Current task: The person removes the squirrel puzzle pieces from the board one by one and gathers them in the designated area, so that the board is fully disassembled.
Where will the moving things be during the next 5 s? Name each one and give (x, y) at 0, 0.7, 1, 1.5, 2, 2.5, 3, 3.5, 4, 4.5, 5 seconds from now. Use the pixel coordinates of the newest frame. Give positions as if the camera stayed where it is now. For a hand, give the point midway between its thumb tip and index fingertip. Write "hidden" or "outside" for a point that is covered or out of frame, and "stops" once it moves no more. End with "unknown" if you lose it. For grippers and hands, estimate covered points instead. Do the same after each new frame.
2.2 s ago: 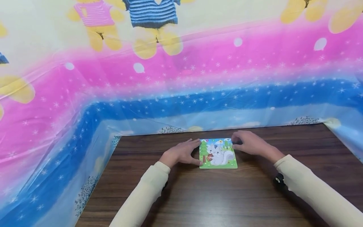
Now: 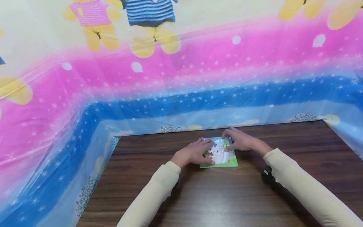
green corner puzzle piece with flowers: (226, 143) (226, 142) (225, 141) (240, 136) (259, 136) (268, 140) stops
right hand: (218, 143) (218, 140) (219, 139) (234, 134) (251, 134) (260, 137) (255, 134) (225, 137) (211, 143) stops

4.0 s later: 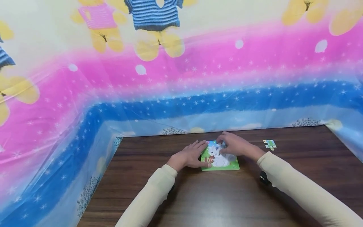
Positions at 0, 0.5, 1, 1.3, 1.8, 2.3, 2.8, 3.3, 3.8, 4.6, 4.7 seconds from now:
blue sky edge puzzle piece: (216, 146) (216, 145) (215, 145) (216, 145) (216, 144) (232, 140) (254, 142) (256, 144) (255, 144) hidden hidden
right hand: (213, 146) (211, 146) (211, 144) (213, 144) (212, 143) (228, 139) (250, 140) (251, 143) (250, 142) (226, 139) (220, 141)

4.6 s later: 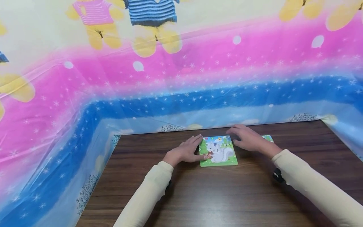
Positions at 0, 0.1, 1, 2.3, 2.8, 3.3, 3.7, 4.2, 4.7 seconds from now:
green corner puzzle piece with treetop: (205, 143) (205, 143) (206, 143) (206, 143) (206, 142) (207, 142) (221, 138) (239, 140) (240, 140)
right hand: (224, 136) (218, 137) (201, 143) (201, 142) (201, 141) (202, 140) (215, 137) (232, 138) (234, 139)

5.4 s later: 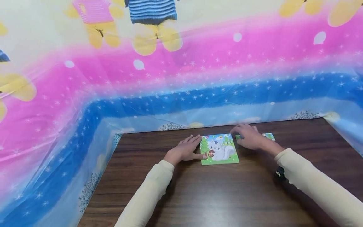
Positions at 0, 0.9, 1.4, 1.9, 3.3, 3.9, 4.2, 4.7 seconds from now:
left hand: (200, 145) (200, 144) (212, 149) stops
right hand: (227, 136) (220, 147) (220, 147) (220, 147) (223, 143) (222, 147) (221, 148) (226, 146)

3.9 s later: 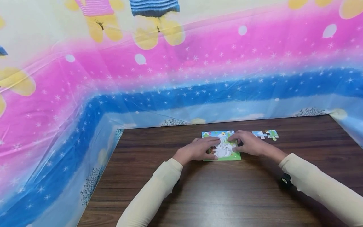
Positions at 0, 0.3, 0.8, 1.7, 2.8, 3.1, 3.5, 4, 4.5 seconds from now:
green and white squirrel tail puzzle piece: (231, 144) (231, 144) (232, 145) (277, 145) stops
right hand: (224, 144) (223, 145) (228, 143) (270, 143) (225, 140) (217, 142) stops

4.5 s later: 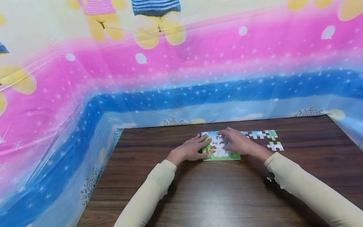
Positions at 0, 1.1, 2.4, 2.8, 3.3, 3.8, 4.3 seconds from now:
white squirrel body puzzle piece: (220, 143) (258, 146) hidden hidden (261, 147) stops
right hand: (215, 140) (252, 142) (241, 137) (218, 137) (206, 145) stops

